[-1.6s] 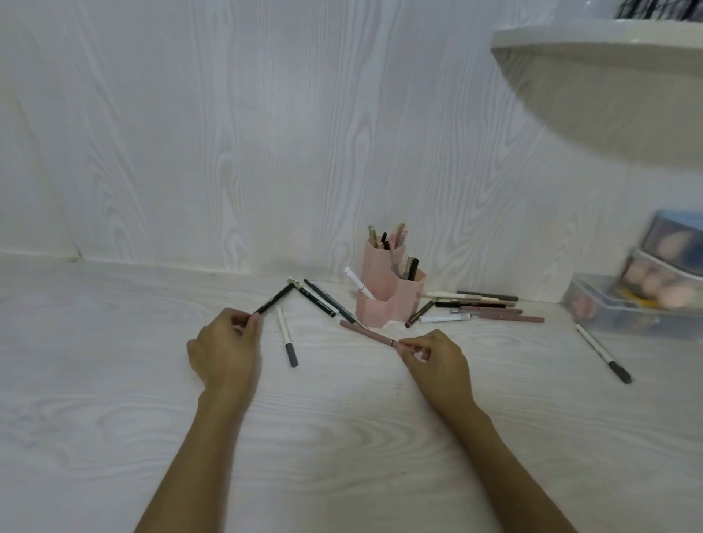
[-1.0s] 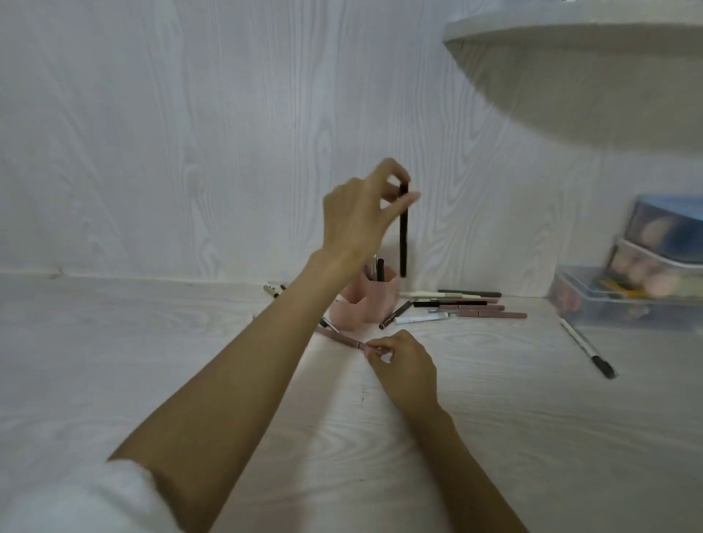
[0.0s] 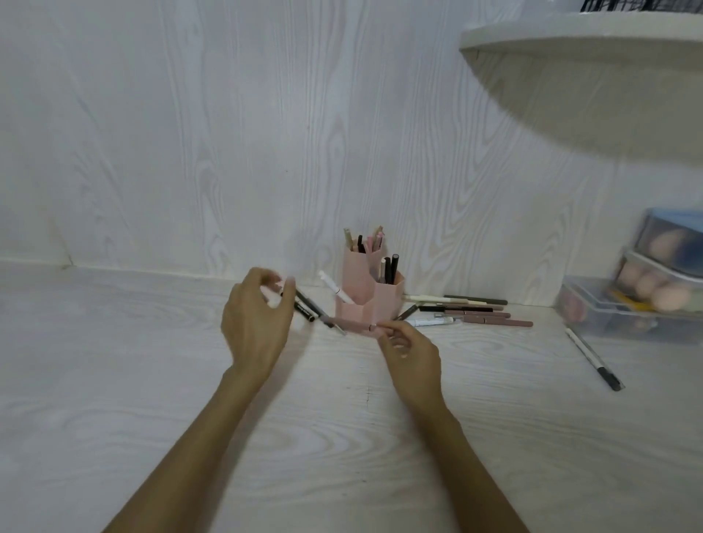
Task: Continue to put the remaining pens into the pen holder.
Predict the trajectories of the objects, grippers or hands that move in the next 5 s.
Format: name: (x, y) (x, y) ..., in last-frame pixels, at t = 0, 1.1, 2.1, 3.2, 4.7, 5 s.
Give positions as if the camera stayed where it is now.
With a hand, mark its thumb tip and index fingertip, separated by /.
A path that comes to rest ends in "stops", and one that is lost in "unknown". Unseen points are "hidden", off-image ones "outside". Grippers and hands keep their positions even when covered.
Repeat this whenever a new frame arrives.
white pen with grey cap: hidden (282, 335) (297, 253) (348, 283) (336, 284) (336, 284)
black pen with gold cap: (300, 309) (300, 309) (341, 338) (343, 345) (347, 338) (332, 324)
slim dark pen: (312, 307) (312, 307) (350, 334) (358, 338) stops
pale white pen: hidden hidden (356, 339) (371, 352) (385, 260) (391, 272)
left hand: (291, 277)/(279, 281) (275, 352)/(266, 349) (289, 241)/(278, 228) (346, 254)/(339, 240) (316, 332)/(317, 329) (308, 311)/(309, 300)
right hand: (376, 331)/(375, 326) (317, 264)/(319, 279) (373, 354)/(369, 348) (370, 356)/(374, 345) (372, 222)/(375, 233) (408, 314)/(416, 314)

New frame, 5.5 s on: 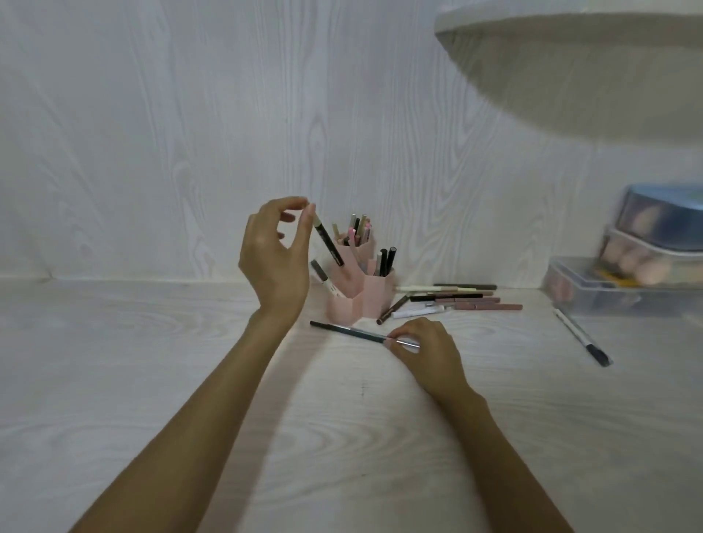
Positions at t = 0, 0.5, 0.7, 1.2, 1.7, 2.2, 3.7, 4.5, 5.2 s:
black pen with gold cap: (326, 238) (330, 276) (330, 276) (330, 276) (330, 276) (330, 276) (330, 276) hidden hidden
slim dark pen: (349, 331) (349, 331) (358, 354) (342, 343) (305, 325) (287, 178) hidden hidden hidden
silver pen: (380, 337) (387, 338) (374, 326) (367, 164) hidden hidden hidden hidden hidden
thick white pen: (418, 312) (418, 312) (418, 312) (418, 312) (418, 312) (418, 312) (421, 262) (331, 279) (331, 279)
brown pen with gold cap: (392, 310) (392, 310) (392, 310) (392, 310) (392, 310) (392, 310) (390, 313) (278, 326) hidden
left hand: (308, 203)/(307, 203) (309, 263)/(296, 250) (313, 329)/(304, 320) (309, 349)/(307, 349) (270, 309)/(272, 308) (244, 144)/(245, 139) (380, 320)/(375, 322) (251, 308)/(244, 306) (332, 240)/(328, 237)
right hand: (386, 340)/(389, 337) (388, 340)/(384, 332) (402, 327)/(395, 317) (401, 148)/(405, 127) (390, 213)/(385, 203) (392, 327)/(394, 301) (410, 262)/(425, 226) (359, 280)/(344, 267) (445, 322)/(437, 307)

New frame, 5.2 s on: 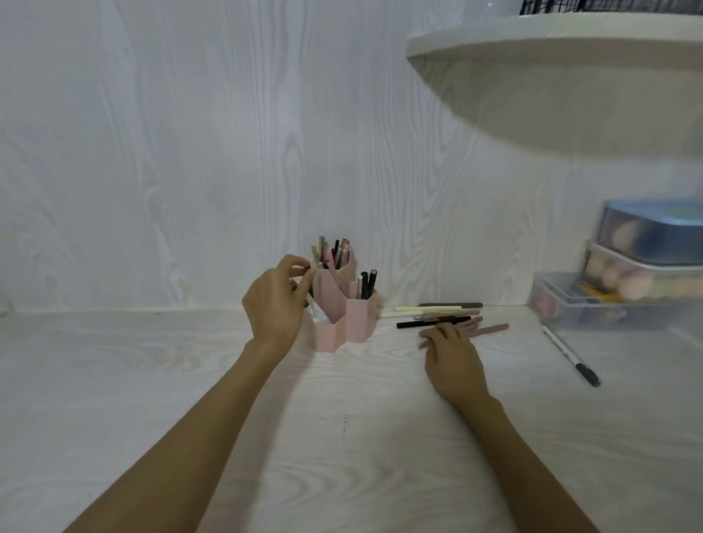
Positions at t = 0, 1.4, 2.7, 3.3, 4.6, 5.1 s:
brown pen with gold cap: hidden (217, 353) (217, 353) (217, 353) (246, 349) (247, 349)
mauve pen: (478, 332) (307, 362) (307, 361) (341, 245) hidden hidden
mauve pen: (453, 333) (384, 231) (555, 358) stops
black pen: (433, 322) (433, 322) (433, 322) (398, 359) (401, 313) (348, 261)
left hand: (310, 264)/(306, 261) (291, 349)/(295, 345) (293, 344)/(298, 341) (331, 214)/(330, 207) (226, 354)/(227, 355) (224, 355)/(226, 355)
right hand: (431, 345)/(422, 328) (373, 231)/(387, 180) (446, 307)/(444, 300) (403, 359)/(400, 344) (393, 316)/(394, 305) (350, 238)/(353, 229)

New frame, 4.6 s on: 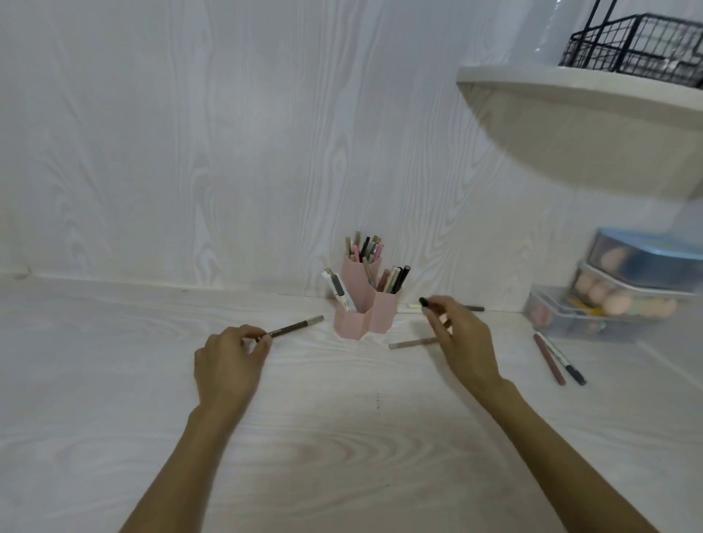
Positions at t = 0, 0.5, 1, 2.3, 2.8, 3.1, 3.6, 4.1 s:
brown pen with gold cap: (290, 329) (287, 329) (296, 295) (346, 287) stops
mauve pen: (549, 359) (549, 359) (549, 359) (549, 359) (549, 359) (549, 359) (505, 330) (470, 344)
black pen: (433, 308) (386, 257) (373, 273) stops
dusty pink pen: (417, 343) (417, 343) (418, 346) (401, 227) (376, 250) hidden hidden hidden
white pen with dark cap: (562, 359) (562, 359) (562, 359) (562, 359) (562, 359) (562, 359) (526, 355) (486, 351)
clear slim pen: hidden hidden hidden hidden hidden (581, 325) (581, 325) (525, 328)
left hand: (266, 333)/(264, 334) (263, 333)/(263, 334) (272, 282)/(271, 273) (335, 353)/(326, 338) (334, 351)/(328, 337) (371, 352)/(381, 341) (427, 326)/(419, 297) (423, 323)/(418, 313)
right hand: (426, 310)/(425, 301) (394, 237)/(395, 229) (428, 341)/(424, 327) (405, 212)/(408, 214) (374, 207)/(387, 205) (503, 290)/(499, 295) (514, 349)/(503, 320) (473, 350)/(470, 338)

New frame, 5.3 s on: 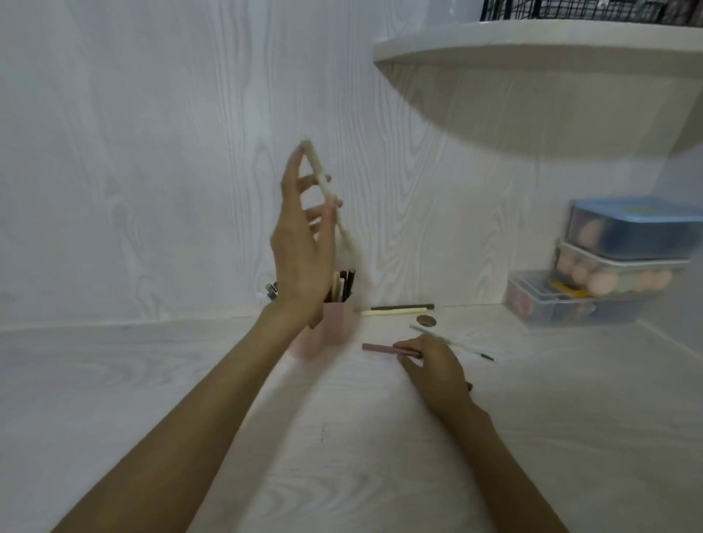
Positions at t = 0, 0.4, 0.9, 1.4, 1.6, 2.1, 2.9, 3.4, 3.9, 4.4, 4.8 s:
mauve pen: (395, 351) (387, 356) (391, 345) (428, 309) (365, 267) hidden hidden hidden hidden hidden hidden
cream pen: (328, 196) (272, 214) (299, 257) hidden hidden hidden hidden hidden hidden hidden hidden
pale yellow pen: (393, 312) (393, 312) (393, 312) (393, 312) (393, 312) (393, 312) (393, 312) (393, 312) (407, 320) (343, 396) (287, 377)
white pen with dark cap: (456, 380) (456, 380) (456, 380) (430, 380) (353, 389) (261, 367) (302, 301) (289, 299) (289, 299) hidden hidden
clear slim pen: (453, 342) (453, 342) (453, 342) (453, 342) (453, 342) (453, 342) (395, 371) (467, 331) (473, 325) (324, 254) (333, 280)
left hand: (331, 191)/(297, 145) (277, 205)/(250, 168) (290, 246)/(281, 231) (397, 368)/(402, 358) (330, 382)/(335, 374) (243, 356)/(232, 347) (303, 281)/(294, 272) (385, 328)/(398, 305) (391, 327)/(385, 323) (315, 390)/(312, 382) (275, 370)/(271, 373)
right hand: (402, 350)/(395, 341) (394, 353)/(385, 343) (397, 347)/(390, 342) (432, 303)/(477, 263) (373, 267)/(401, 213) (328, 280)/(325, 275) (395, 369)/(389, 363) (465, 326)/(474, 315) (479, 320)/(522, 291) (328, 250)/(327, 209) (387, 253)/(383, 244)

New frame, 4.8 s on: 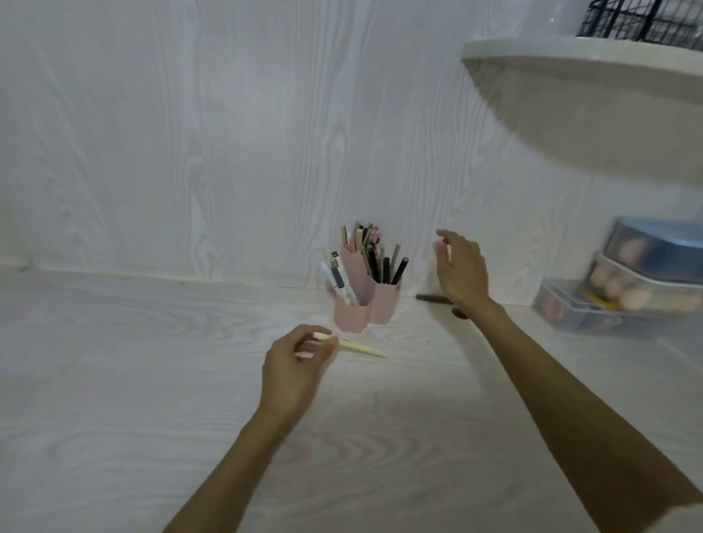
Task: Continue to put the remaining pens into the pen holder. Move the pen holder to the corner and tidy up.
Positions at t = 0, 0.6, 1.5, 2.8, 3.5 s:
pink pen holder: (364, 293) (364, 293) (364, 293) (507, 320) (532, 307)
pale yellow pen: (349, 345) (388, 210) hidden (549, 313) (549, 313)
dark grey pen: (436, 299) (426, 326) (380, 238) hidden hidden
left hand: (336, 338)/(333, 340) (399, 181)/(392, 169) (312, 286)/(320, 293) (499, 331)/(484, 316) (523, 316)/(493, 300)
right hand: (442, 244)/(436, 235) (426, 319)/(422, 318) (384, 229)/(382, 214) (516, 337)/(536, 320) (547, 317)/(557, 323)

